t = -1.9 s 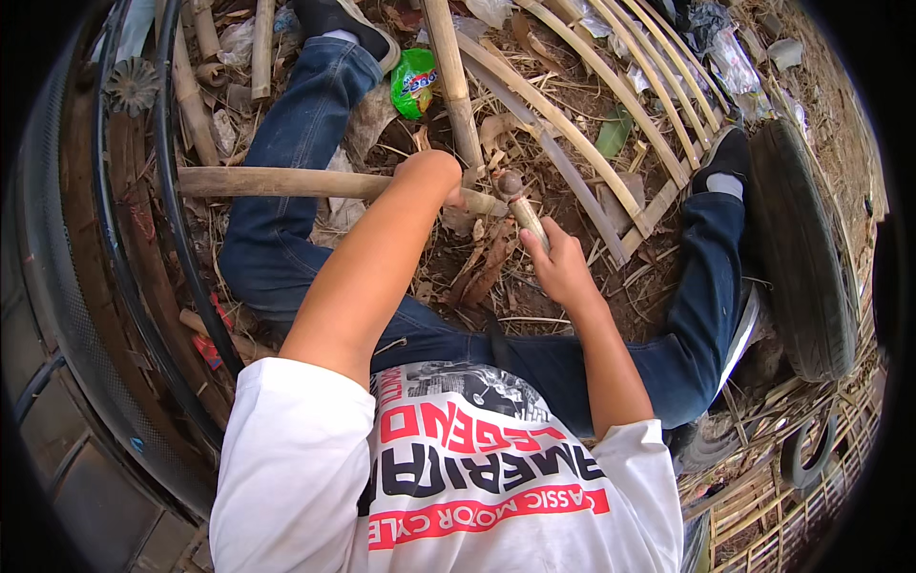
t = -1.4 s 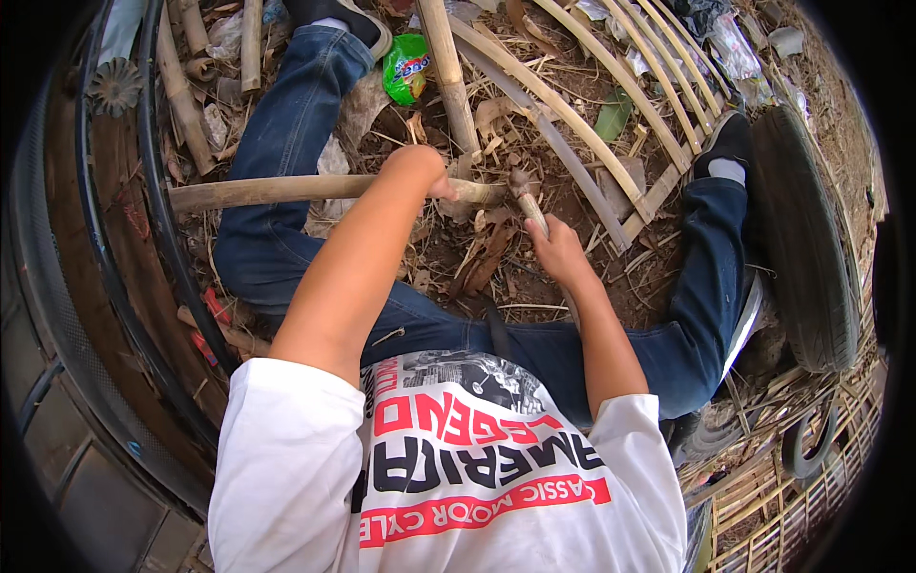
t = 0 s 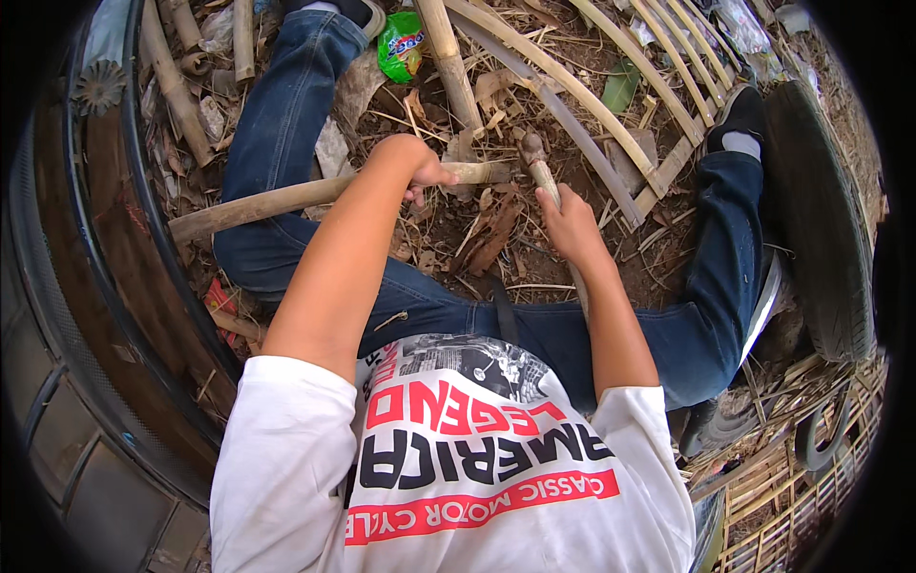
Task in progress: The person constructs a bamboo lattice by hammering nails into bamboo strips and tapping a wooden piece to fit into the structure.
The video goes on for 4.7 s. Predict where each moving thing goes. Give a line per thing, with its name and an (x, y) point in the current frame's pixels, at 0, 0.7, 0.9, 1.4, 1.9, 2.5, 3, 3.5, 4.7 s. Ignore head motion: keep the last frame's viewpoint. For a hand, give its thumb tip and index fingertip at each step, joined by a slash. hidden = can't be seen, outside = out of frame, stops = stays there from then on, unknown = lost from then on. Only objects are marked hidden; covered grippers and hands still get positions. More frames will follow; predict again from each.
ball-peen hammer with wooden handle: (551, 196) (588, 249) (555, 235) (495, 204) (590, 247) stops
short flat bamboo strip: (348, 188) (404, 107) (466, 102) (536, 161) (547, 174) (555, 195) (570, 196) (569, 212) (646, 223)
thin metal nail: hidden hidden hidden (751, 319) (736, 363) hidden hidden hidden hidden
left hand: (460, 182)/(410, 204) (468, 107)/(442, 95) (502, 115)/(487, 77) (587, 126)/(519, 123) (594, 120)/(532, 125) (603, 144)/(537, 149) (613, 158)/(546, 156) (602, 200)/(556, 198) (650, 257)/(592, 276)
right hand: (537, 186)/(549, 199) (563, 245)/(575, 251) (534, 237)/(555, 239) (490, 218)/(512, 200) (773, 397)/(714, 323) (773, 366)/(738, 349) (781, 357)/(748, 340) (776, 326)/(752, 293) (776, 262)/(774, 290)

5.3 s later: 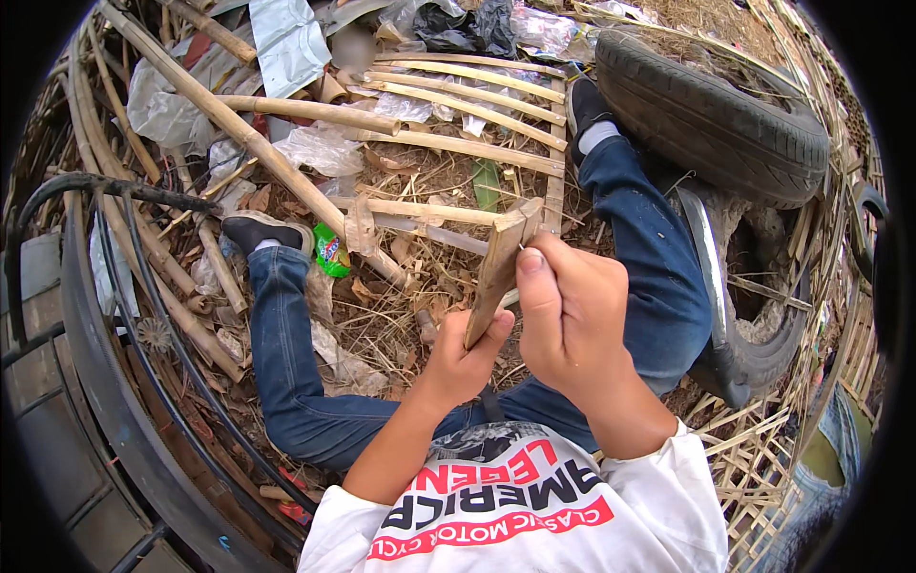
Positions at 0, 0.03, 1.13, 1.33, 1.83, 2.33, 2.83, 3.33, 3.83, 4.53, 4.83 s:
ball-peen hammer with wooden handle: (510, 298) (510, 298) (510, 298) (510, 298) (510, 298) (510, 298) (510, 298) (510, 298) (510, 298) (483, 326) (516, 308)
short flat bamboo strip: (491, 286) (485, 287) (463, 308) (461, 309) (436, 297) (428, 289) (440, 292) (438, 291) (391, 279) (347, 275) (341, 274)
thin metal nail: (521, 248) (512, 249) hidden hidden hidden (442, 291) (427, 279) (413, 268) (401, 258) hidden hidden
left hand: (506, 313)/(495, 339) (507, 315)/(496, 341) (467, 315)/(470, 317) (466, 315)/(469, 313) (445, 307)/(445, 319) (439, 303)/(449, 307) (449, 306)/(449, 314) (447, 307)/(445, 316) (404, 285)/(415, 300) (361, 305)/(377, 312) (344, 312)/(371, 313)
right hand: (510, 263)/(529, 292) (505, 261)/(529, 289) (483, 327)/(506, 328) (475, 323)/(492, 325) (433, 313)/(455, 312) (412, 313)/(441, 297) (444, 300)/(449, 289) (441, 292)/(452, 307) (406, 285)/(419, 279) (496, 335)/(501, 322) (527, 326)/(554, 331)

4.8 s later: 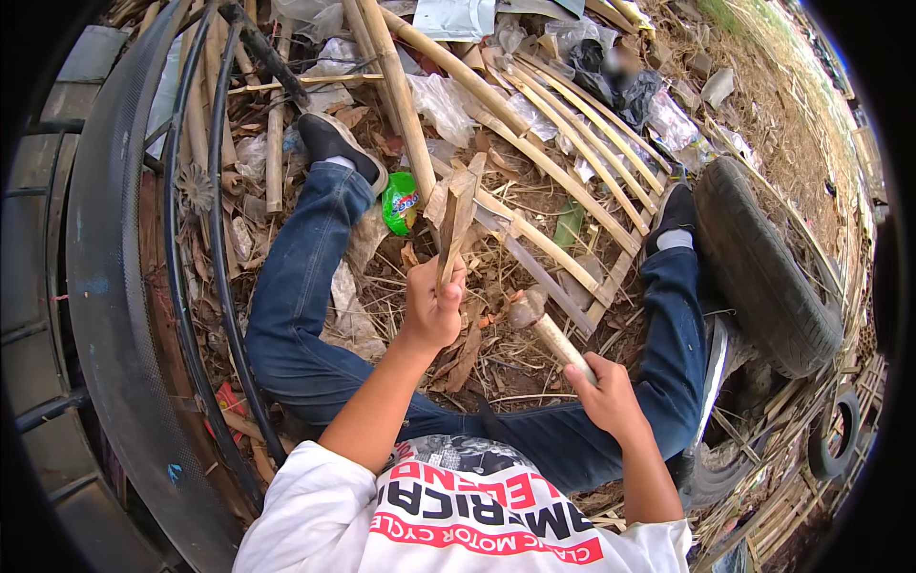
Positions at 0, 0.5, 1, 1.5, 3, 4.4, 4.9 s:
ball-peen hammer with wooden handle: (564, 350) (706, 319) (683, 334) (617, 340) (526, 352) stops
short flat bamboo strip: (454, 241) (488, 267) (495, 262) (464, 238) (511, 292) (527, 251) (528, 233)
thin metal nail: hidden hidden hidden hidden (560, 291) (805, 452) hidden
left hand: (451, 281)/(451, 291) (479, 302)/(478, 294) (485, 315)/(470, 300) (455, 310)/(446, 291) (517, 342)/(502, 305) (531, 279)/(510, 286) (527, 267)/(512, 280)
right hand: (568, 369)/(583, 383) (675, 379)/(691, 317) (657, 390)/(680, 336) (603, 384)/(621, 331) (542, 302)/(555, 274) (777, 487)/(748, 412) (671, 367)/(696, 343)

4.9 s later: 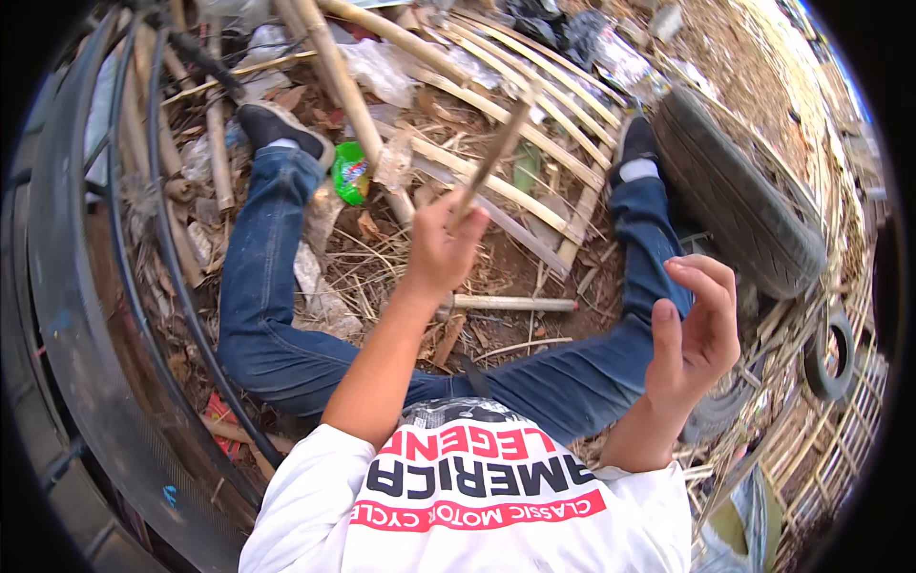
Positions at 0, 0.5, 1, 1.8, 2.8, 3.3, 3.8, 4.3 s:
short flat bamboo strip: (479, 179) (417, 185) (395, 222) (422, 207) (482, 166) (471, 156) (489, 153) (487, 162)
left hand: (482, 212)/(471, 230) (411, 169)/(415, 203) (377, 178)/(392, 213) (406, 188)/(423, 225) (539, 197)/(502, 195) (508, 187)/(477, 168) (530, 192)/(498, 168) (536, 215)/(506, 180)
right hand: (655, 297)/(677, 268) (651, 406)/(657, 402) (597, 376)/(598, 377) (600, 381)/(602, 379) (694, 224)/(689, 221) (592, 224)/(593, 232) (561, 335)/(566, 332) (613, 228)/(611, 229)

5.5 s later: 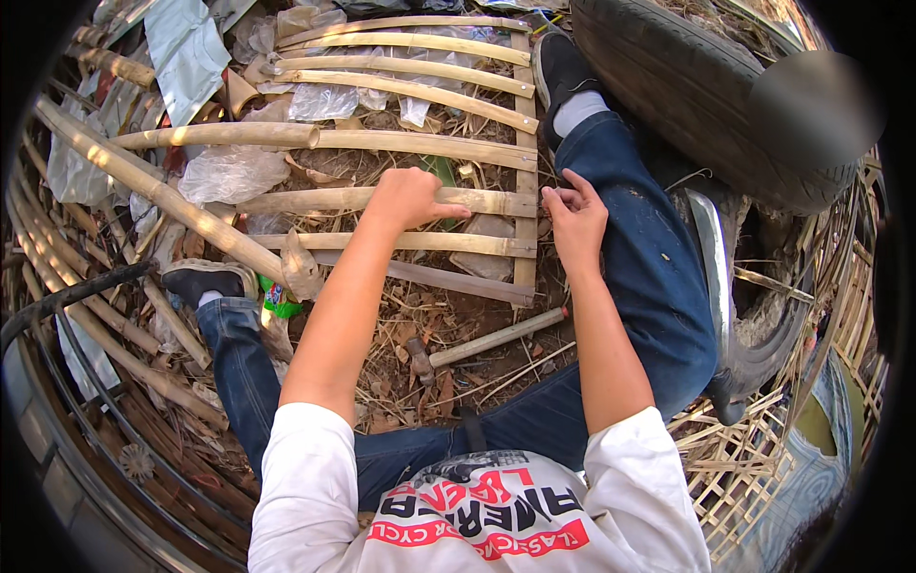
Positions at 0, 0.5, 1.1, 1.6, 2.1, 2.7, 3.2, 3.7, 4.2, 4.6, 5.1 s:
ball-peen hammer with wooden handle: (490, 341) (490, 341) (490, 341) (490, 341) (490, 341) (490, 341) (495, 346) (548, 401) (578, 266) (563, 259) (550, 261)
small metal nail: (555, 189) (538, 191) (533, 197) (533, 198) (532, 197) hidden hidden hidden hidden hidden hidden
left hand: (470, 216)/(420, 201) (474, 216)/(422, 203) (475, 215)/(421, 202) (487, 210)/(457, 171) (529, 206)/(528, 198) (530, 197)/(524, 191) (531, 202)/(524, 198) (528, 204)/(523, 198) (526, 206)/(519, 200) (525, 205)/(517, 197) (514, 204)/(507, 195)
right hand: (547, 190)/(556, 179) (539, 189)/(543, 190) (535, 197)/(542, 198) (536, 204)/(538, 202) (546, 211)/(538, 197) (525, 320)/(522, 315) (487, 350)/(485, 339) (569, 439)/(579, 424) (572, 261)/(561, 293) (538, 272)/(547, 270) (525, 275)/(525, 259)

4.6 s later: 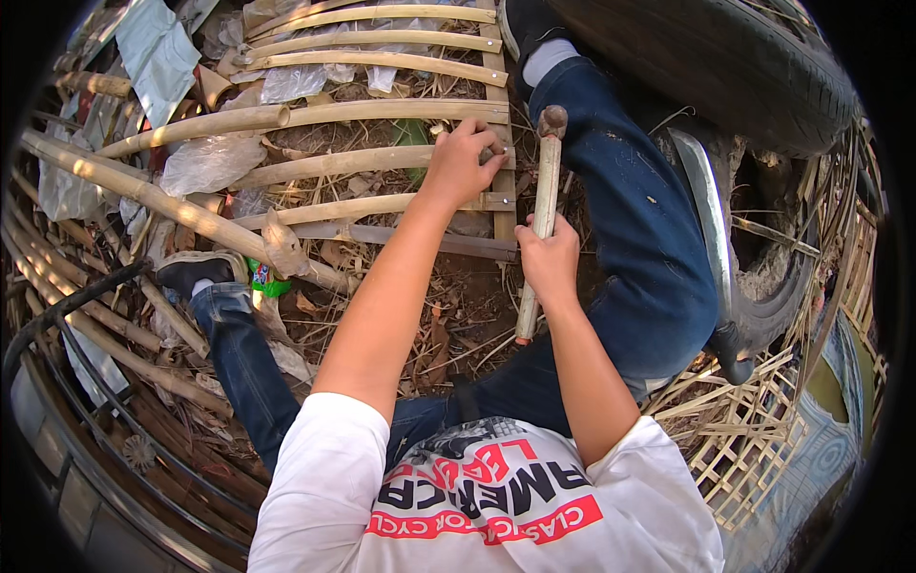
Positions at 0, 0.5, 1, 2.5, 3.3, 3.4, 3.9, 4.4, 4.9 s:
right hand: (520, 227)/(530, 224) (508, 232)/(508, 215) (511, 230)/(517, 247) (521, 233)/(528, 255) stops

